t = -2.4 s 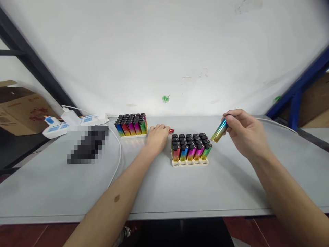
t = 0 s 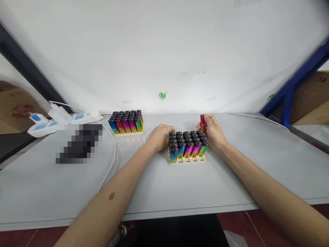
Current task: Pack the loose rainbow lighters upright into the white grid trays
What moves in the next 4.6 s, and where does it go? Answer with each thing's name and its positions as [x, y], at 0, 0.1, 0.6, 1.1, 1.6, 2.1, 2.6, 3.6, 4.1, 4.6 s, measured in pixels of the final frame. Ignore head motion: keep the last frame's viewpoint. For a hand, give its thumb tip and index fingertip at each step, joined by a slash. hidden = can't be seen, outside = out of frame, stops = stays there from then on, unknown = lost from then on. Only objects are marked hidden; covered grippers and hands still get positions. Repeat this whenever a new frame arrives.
red-to-yellow rainbow lighter: [203, 123] [205, 123] [206, 128] [206, 128] [205, 127] [211, 121] [214, 120] [182, 154] stops
right hand: [203, 115]/[203, 120] [205, 115]/[205, 120] [205, 117]/[204, 130] [206, 116]/[203, 130] [206, 117]/[201, 130] [213, 111]/[203, 117] [213, 112]/[213, 114] [184, 155]/[187, 150] [185, 151]/[188, 147] [187, 145]/[188, 139]

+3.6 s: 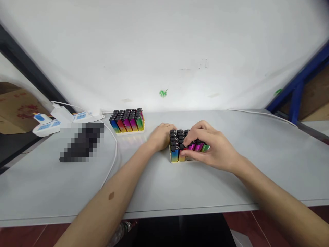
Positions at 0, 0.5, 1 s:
right hand: [184, 153]/[187, 148] [186, 150]/[188, 146] [187, 143]/[188, 138]

